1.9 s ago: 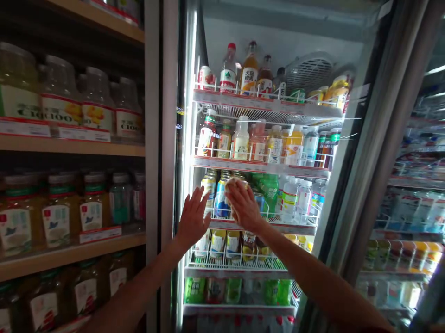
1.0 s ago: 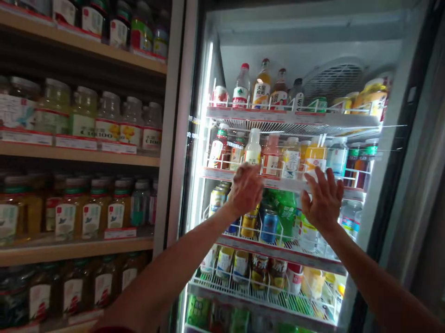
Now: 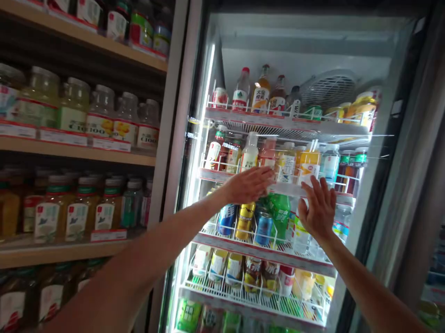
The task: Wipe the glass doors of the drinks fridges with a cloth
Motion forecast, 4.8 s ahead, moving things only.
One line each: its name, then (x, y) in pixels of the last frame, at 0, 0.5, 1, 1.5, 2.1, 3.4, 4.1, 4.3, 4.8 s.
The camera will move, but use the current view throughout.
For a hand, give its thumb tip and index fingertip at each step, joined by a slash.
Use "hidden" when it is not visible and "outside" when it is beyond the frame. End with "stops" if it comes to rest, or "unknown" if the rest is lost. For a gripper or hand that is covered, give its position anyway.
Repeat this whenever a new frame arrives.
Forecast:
crumpled beige cloth: (265, 181) (278, 153) (312, 138) (303, 200) (291, 271) hidden (223, 210) (250, 275) (242, 222)
left hand: (257, 184)/(267, 172) (278, 165)/(286, 149) (323, 156)/(331, 143) (371, 183)/(379, 169) (282, 271)/(293, 269) (191, 280)/(205, 273) (226, 238)/(232, 221) (242, 270)/(255, 262) (242, 239)/(252, 228)
right hand: (300, 199)/(303, 182) (316, 204)/(321, 186) (370, 223)/(380, 204) (418, 237)/(437, 219) (324, 260)/(323, 242) (220, 281)/(209, 266) (273, 251)/(270, 238) (275, 255)/(273, 242) (283, 259)/(284, 248)

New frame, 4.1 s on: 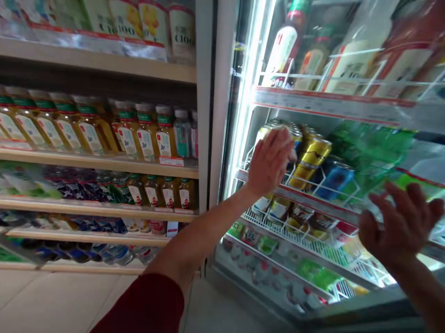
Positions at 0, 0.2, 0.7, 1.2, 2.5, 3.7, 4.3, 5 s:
crumpled beige cloth: (286, 146) (312, 224) (320, 163) (330, 128) hidden (405, 193) (379, 175) (260, 184)
left hand: (286, 180)/(298, 162) (301, 217)/(323, 214) (314, 186)/(341, 173) (329, 170)/(364, 148) outside (361, 231)/(368, 204) (272, 216)/(284, 197) (236, 234)/(244, 217)
right hand: (363, 210)/(377, 194) (366, 215)/(380, 200) (382, 224)/(417, 214) (412, 237)/outside outside (364, 215)/(389, 195) (368, 189)/(378, 164) (272, 197)/(258, 182)

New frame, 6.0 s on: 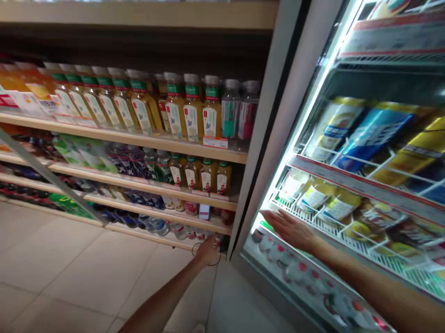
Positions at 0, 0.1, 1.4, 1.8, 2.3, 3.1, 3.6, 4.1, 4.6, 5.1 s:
crumpled beige cloth: hidden hidden hidden outside outside outside outside hidden (404, 192) (316, 202)
left hand: (218, 247)/(221, 236) (211, 246)/(214, 237) (332, 222)/(345, 197) (339, 224)/(355, 198) (358, 230)/(380, 205) (359, 230)/(381, 205) (336, 226)/(356, 201) (319, 218)/(340, 200) (290, 205)/(307, 189) (277, 208)/(291, 191)
right hand: (277, 223)/(261, 214) (272, 213)/(257, 202) unknown

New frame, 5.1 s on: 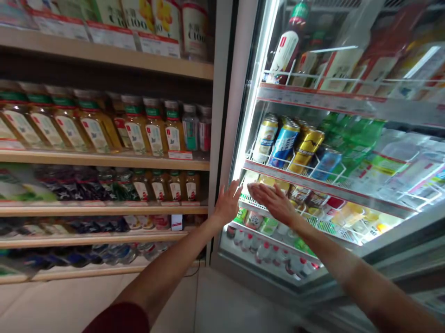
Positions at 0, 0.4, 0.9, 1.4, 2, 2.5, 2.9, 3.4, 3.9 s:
crumpled beige cloth: (256, 191) (261, 183) (341, 143) (291, 192) (348, 154) (369, 142) (366, 131) (367, 132) (350, 147)
left hand: (236, 202)/(243, 187) (235, 195)/(244, 181) (246, 191)/(255, 177) (254, 197)/(262, 183) (272, 203)/(278, 185) (283, 211)/(288, 191) (355, 174)/(358, 151) (370, 144)/(371, 122) (332, 160)/(354, 152)
right hand: (266, 191)/(253, 183) (273, 187)/(260, 179) (319, 176)/(318, 161) (306, 195)/(295, 185) (338, 180)/(335, 165) (346, 175)/(347, 158) (350, 162)/(348, 144) (421, 148)/outside (423, 147)/outside

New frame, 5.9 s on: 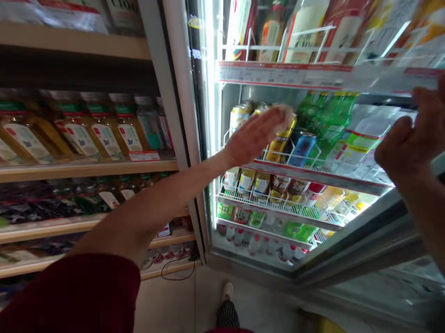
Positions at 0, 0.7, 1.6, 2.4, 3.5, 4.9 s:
crumpled beige cloth: (282, 117) (287, 108) (254, 39) outside (291, 122) (363, 55)
left hand: (260, 137)/(273, 124) (277, 141)/(295, 130) (264, 100)/(282, 81) (276, 56)/(301, 24) (268, 121)/(288, 112) (345, 93)/(389, 27)

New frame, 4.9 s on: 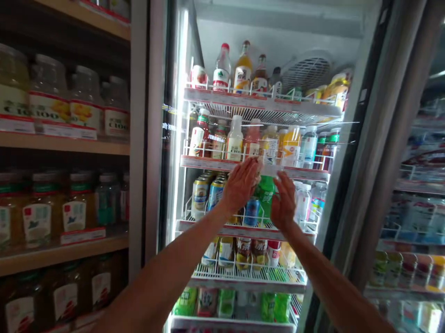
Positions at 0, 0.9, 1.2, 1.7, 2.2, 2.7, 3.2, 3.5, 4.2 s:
crumpled beige cloth: (256, 168) (277, 156) (318, 168) (329, 186) (317, 195) (305, 203) (292, 220) (275, 228) (256, 228)
left hand: (256, 183)/(260, 161) (206, 176)/(198, 154) (206, 177)/(198, 155) (205, 201)/(203, 184) (206, 201)/(203, 183) (206, 201)/(203, 182) (206, 226)/(203, 209) (206, 226)/(204, 208) (210, 233)/(206, 214)
right hand: (275, 193)/(274, 176) (269, 170)/(268, 163) (308, 179)/(313, 163) (303, 197)/(309, 182) unknown

